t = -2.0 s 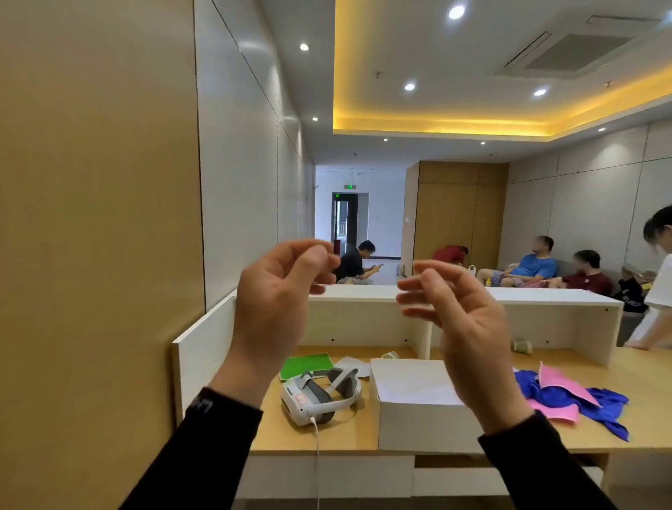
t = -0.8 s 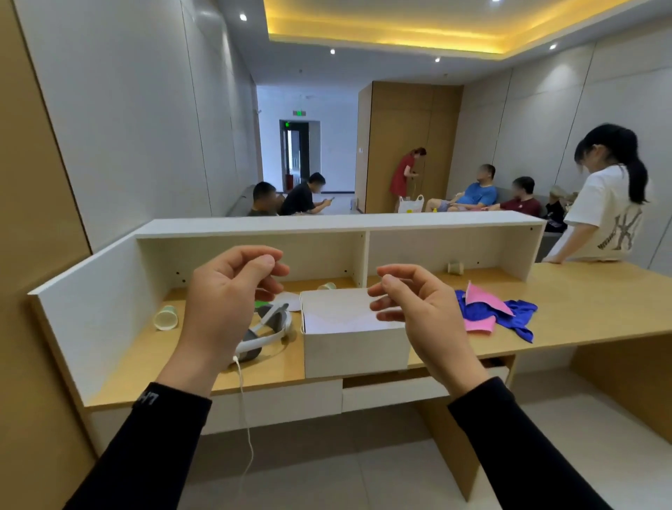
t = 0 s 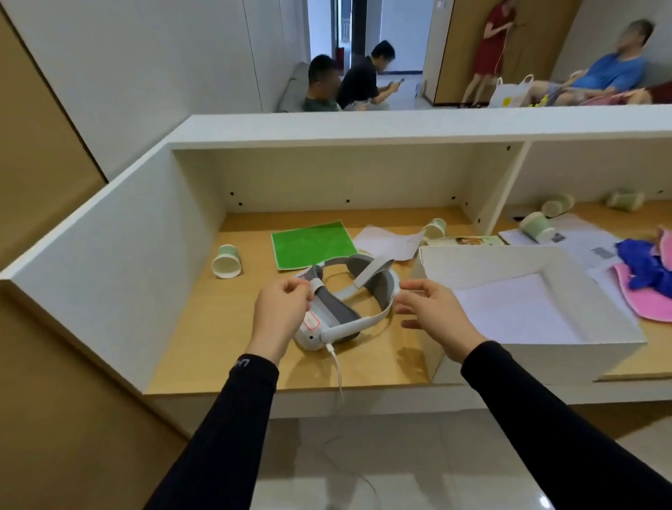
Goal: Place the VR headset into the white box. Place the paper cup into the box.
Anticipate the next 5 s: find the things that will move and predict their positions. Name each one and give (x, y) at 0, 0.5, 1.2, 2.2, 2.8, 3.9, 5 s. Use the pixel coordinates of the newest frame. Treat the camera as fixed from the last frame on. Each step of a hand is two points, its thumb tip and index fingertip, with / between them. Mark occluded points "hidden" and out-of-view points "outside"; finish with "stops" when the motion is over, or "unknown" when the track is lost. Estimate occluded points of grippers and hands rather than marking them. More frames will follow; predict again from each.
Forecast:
white VR headset: (344, 301) (339, 300) (329, 264) (504, 319) (373, 319) stops
white cardboard box: (520, 313) (520, 313) (520, 313) (520, 313) (511, 309) (368, 298) (368, 298)
green paper cup: (227, 262) (227, 262) (227, 262) (227, 262) (227, 262) (227, 252) (379, 203)
left hand: (303, 289)/(313, 291) (307, 290)/(309, 308) (282, 245)/(276, 260) (477, 281)/(479, 300) (418, 297)/(423, 299) (239, 247)/(239, 244) (362, 190)/(370, 193)
right hand: (396, 294)/(395, 285) (388, 281)/(389, 288) (388, 242)/(401, 232) (580, 317)/(593, 323) (579, 299)/(580, 301) (309, 207)/(302, 199) (379, 182)/(374, 195)

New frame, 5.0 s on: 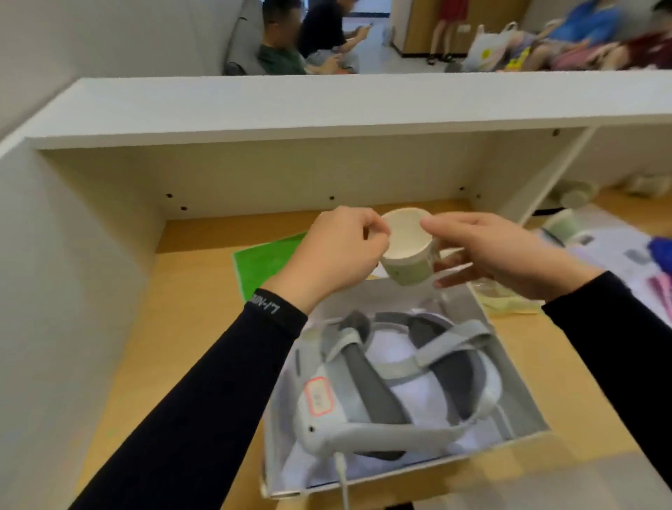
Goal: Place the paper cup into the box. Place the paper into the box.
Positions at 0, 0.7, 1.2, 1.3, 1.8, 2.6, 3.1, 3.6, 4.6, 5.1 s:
green paper cup: (406, 246) (405, 341) stops
green paper cup: (445, 234) (445, 234) (443, 229) (440, 229) (427, 205) (388, 327) stops
white paper sheet with red labels: (404, 252) (404, 252) (404, 252) (404, 252) (404, 252) (404, 252) (404, 252) (396, 243) (405, 311) (350, 300)
left hand: (382, 231)/(396, 235) (417, 268)/(421, 270) (436, 238)/(437, 239) (433, 237)/(434, 238) (421, 184)/(424, 180) (359, 253)/(373, 257) (372, 239)/(376, 247) (364, 239)/(368, 246) (329, 266)/(334, 273) (328, 236)/(322, 254)
right hand: (415, 221)/(402, 238) (469, 240)/(459, 237) (452, 237)/(440, 238) (446, 242)/(439, 235) (456, 193)/(454, 199) (439, 229)/(434, 230) (433, 228)/(430, 219) (423, 234)/(419, 234) (447, 269)/(445, 267) (412, 284)/(387, 265)

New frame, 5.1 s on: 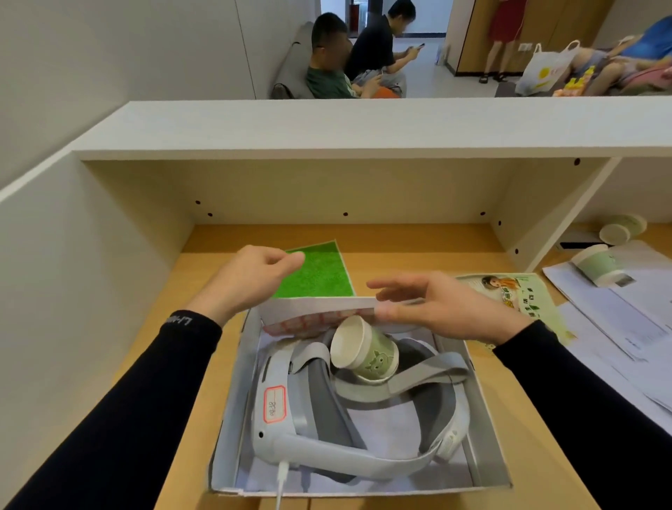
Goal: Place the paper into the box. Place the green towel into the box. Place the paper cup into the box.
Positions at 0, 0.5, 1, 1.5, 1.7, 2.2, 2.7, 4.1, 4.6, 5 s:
green towel: (313, 271) (313, 271) (313, 271) (297, 261) (306, 255) (360, 267) (373, 395) (376, 383) stops
left hand: (306, 252)/(304, 268) (277, 264)/(278, 273) (254, 291)/(256, 290) (269, 260)/(275, 247) (260, 249)/(262, 216) (294, 268)/(277, 257) (365, 432)/(368, 375) (512, 281)/(494, 271) (603, 267)/(587, 259) (616, 282)/(582, 267)
right hand: (371, 307)/(359, 285) (352, 260)/(348, 256) (329, 277)/(331, 275) (324, 258)/(322, 258) (339, 240)/(332, 217) (438, 260)/(426, 250) (437, 410)/(431, 363) (598, 284)/(596, 272) (635, 267)/(645, 258) (608, 268)/(613, 269)

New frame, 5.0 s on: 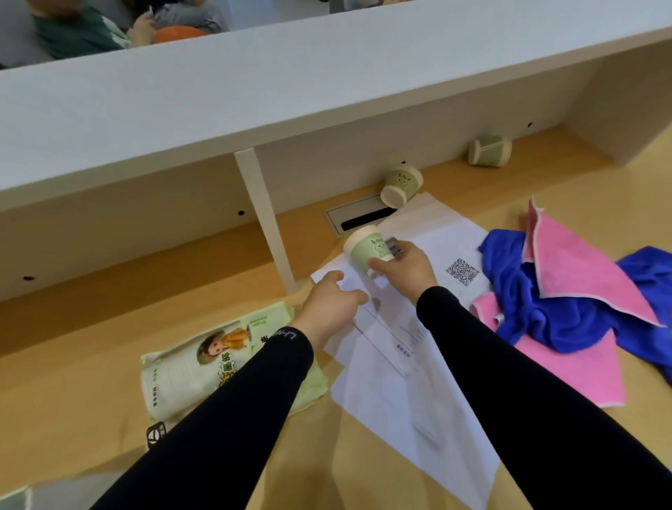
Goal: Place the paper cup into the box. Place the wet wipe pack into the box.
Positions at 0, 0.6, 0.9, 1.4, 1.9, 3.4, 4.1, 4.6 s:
green paper cup: (369, 250) (214, 296) outside hidden outside outside stops
pale green wet wipe pack: (226, 368) (226, 368) (226, 368) (226, 368) (226, 368) (245, 370) (183, 349) outside
left hand: (364, 290)/(341, 268) (188, 288)/(197, 291) unknown
right hand: (368, 261)/(381, 254) (217, 310)/(219, 268) outside unknown

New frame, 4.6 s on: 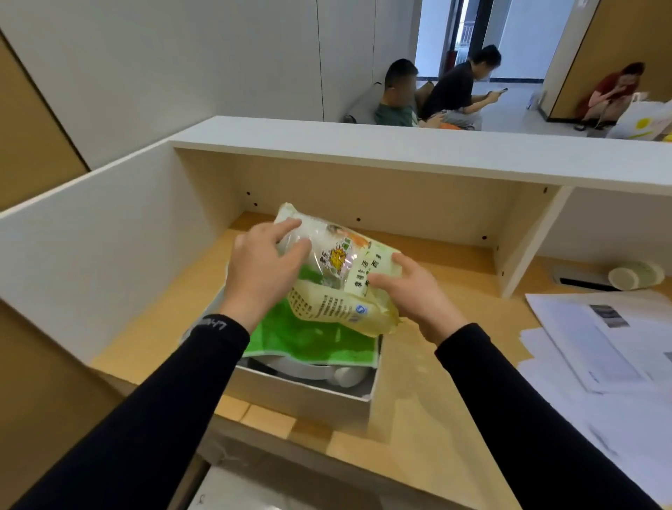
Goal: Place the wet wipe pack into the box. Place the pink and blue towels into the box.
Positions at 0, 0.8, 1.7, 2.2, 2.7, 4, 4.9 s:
pale green wet wipe pack: (336, 273) (340, 310) stops
pink and blue towels: outside outside outside outside outside outside (284, 202)
left hand: (304, 237)/(299, 218) (351, 274)/(356, 268) outside outside outside outside (217, 176)/(208, 143)
right hand: (368, 278)/(390, 253) (383, 287)/(404, 269) outside outside outside outside (250, 196)/(259, 199)

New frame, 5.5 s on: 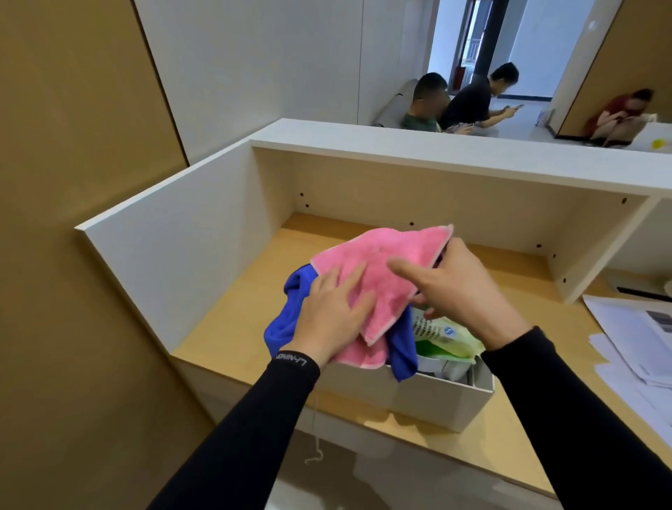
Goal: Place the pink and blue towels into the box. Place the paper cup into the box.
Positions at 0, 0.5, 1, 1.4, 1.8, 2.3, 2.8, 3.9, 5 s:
left hand: (372, 293)/(364, 259) (377, 318)/(385, 284) (430, 263)/(435, 254) (600, 305)/(602, 302) outside outside outside outside outside
right hand: (388, 261)/(402, 256) (393, 314)/(404, 287) (469, 282)/(474, 259) (619, 329)/(617, 315) outside outside outside outside outside

